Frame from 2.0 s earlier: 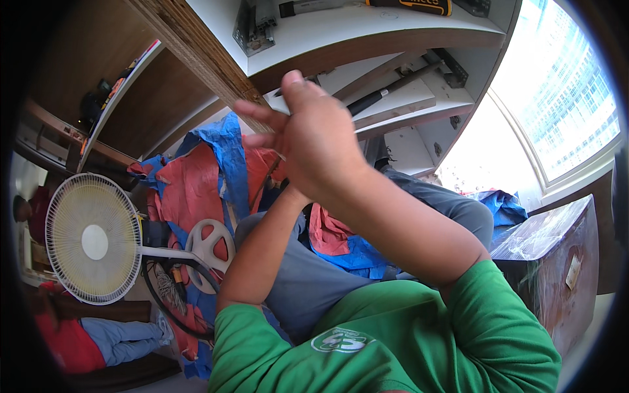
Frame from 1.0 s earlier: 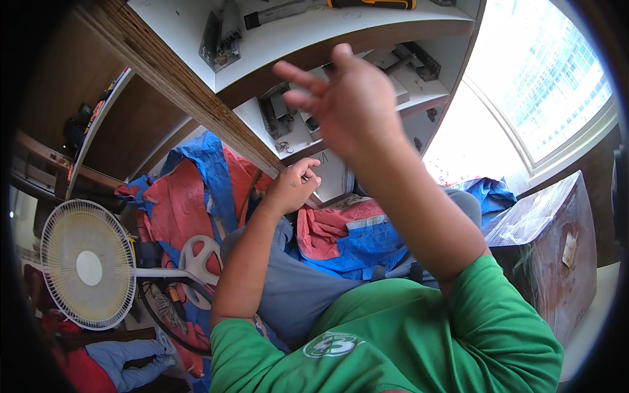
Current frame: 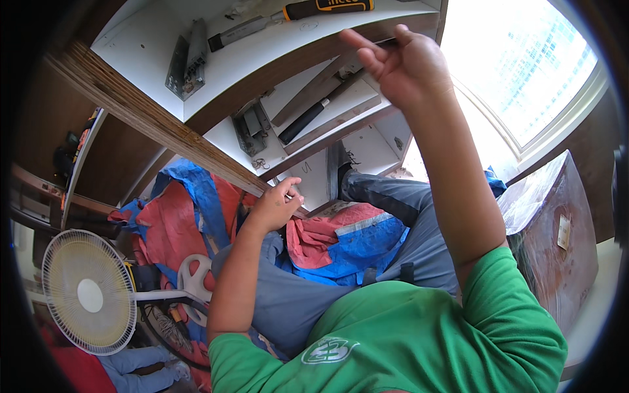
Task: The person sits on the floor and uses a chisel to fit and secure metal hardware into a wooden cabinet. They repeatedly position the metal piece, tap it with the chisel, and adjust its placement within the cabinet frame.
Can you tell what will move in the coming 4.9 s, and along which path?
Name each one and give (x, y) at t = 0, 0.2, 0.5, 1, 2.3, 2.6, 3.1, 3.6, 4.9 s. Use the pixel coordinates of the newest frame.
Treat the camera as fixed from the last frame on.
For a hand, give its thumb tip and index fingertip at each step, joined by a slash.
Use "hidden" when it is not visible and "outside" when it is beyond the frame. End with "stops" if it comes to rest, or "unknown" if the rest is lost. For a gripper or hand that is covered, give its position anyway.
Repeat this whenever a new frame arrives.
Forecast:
small flat black sanding piece: (389, 42) (399, 40) (413, 37) (438, 36) (393, 40) (347, 54) (356, 51) (434, 31) (357, 49)
left hand: (300, 199)/(298, 182) (308, 199)/(305, 181) (305, 202)/(302, 185) (306, 207)/(305, 191) (313, 212)/(313, 195) (316, 204)/(316, 188) (313, 206)/(313, 191) (311, 209)/(309, 193) (313, 202)/(313, 185)
right hand: (396, 26)/(379, 26) (323, 46)/(302, 57) (427, 25)/(406, 28) (456, 29)/(433, 28) (409, 25)/(397, 31) (356, 37)/(349, 51) (370, 32)/(360, 41) (453, 26)/(438, 22) (368, 32)/(351, 33)

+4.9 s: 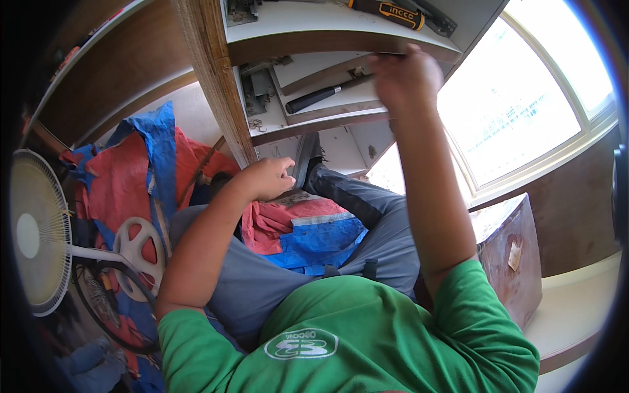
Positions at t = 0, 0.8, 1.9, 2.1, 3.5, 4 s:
small flat black sanding piece: (391, 55) (288, 55) (414, 59) (436, 76) (326, 205) (330, 205)
left hand: (291, 181)/(292, 165) (283, 186)/(281, 176) (269, 194)/(268, 177) (271, 195)/(270, 180) (429, 62)/(452, 64) (369, 67)/(398, 66)
right hand: (408, 46)/(390, 41) (305, 39)/(289, 40) (423, 57)/(406, 53) (452, 80)/(436, 73) (335, 201)/(326, 207) (339, 200)/(329, 207)

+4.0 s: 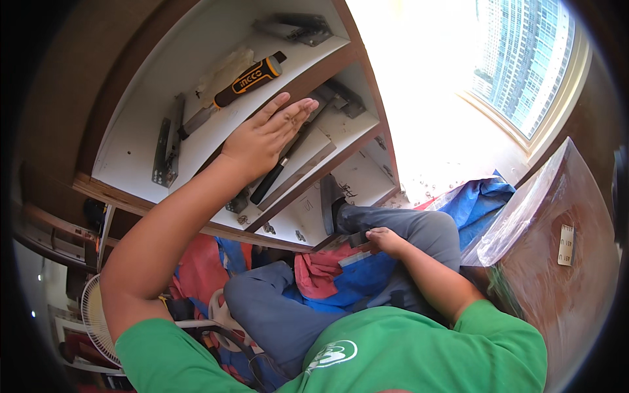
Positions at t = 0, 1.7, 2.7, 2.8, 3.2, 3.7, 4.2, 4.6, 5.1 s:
small flat black sanding piece: (360, 239) (367, 246) (370, 247) (370, 247) (368, 245) (369, 245) (368, 245) (369, 245) (362, 216)
left hand: (280, 132)/(307, 107) (212, 194)/(216, 182) (215, 187)/(219, 182) (215, 187)/(219, 182) (227, 186)/(231, 184) (193, 217)/(194, 200) (185, 219)/(195, 198) (196, 207)/(207, 184) (298, 224)/(296, 240)
right hand: (366, 233)/(361, 240) (374, 238)/(372, 247) (375, 240)/(375, 248) (375, 239)/(375, 248) (374, 237)/(373, 245) (374, 238)/(374, 246) (373, 237)/(374, 245) (374, 238)/(374, 245) (374, 213)/(366, 220)

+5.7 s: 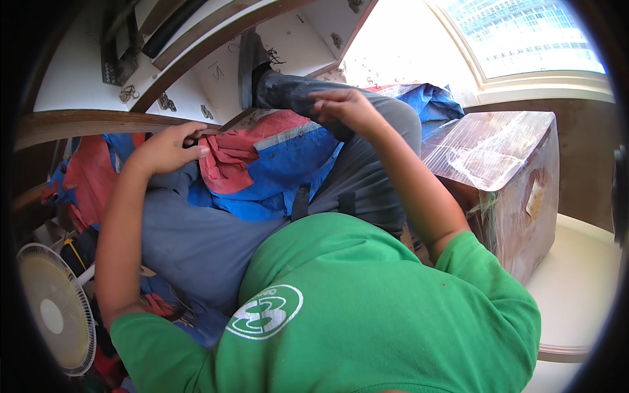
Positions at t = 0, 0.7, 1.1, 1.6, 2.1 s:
small flat black sanding piece: (306, 115) (306, 138) stops
left hand: (204, 152)/(204, 127) (206, 139)/(206, 116) (210, 134)/(208, 112) (214, 130)/(212, 110) (214, 129)/(212, 110)
right hand: (316, 104)/(310, 97) (313, 148)/(304, 136) (310, 146)/(303, 136) stops

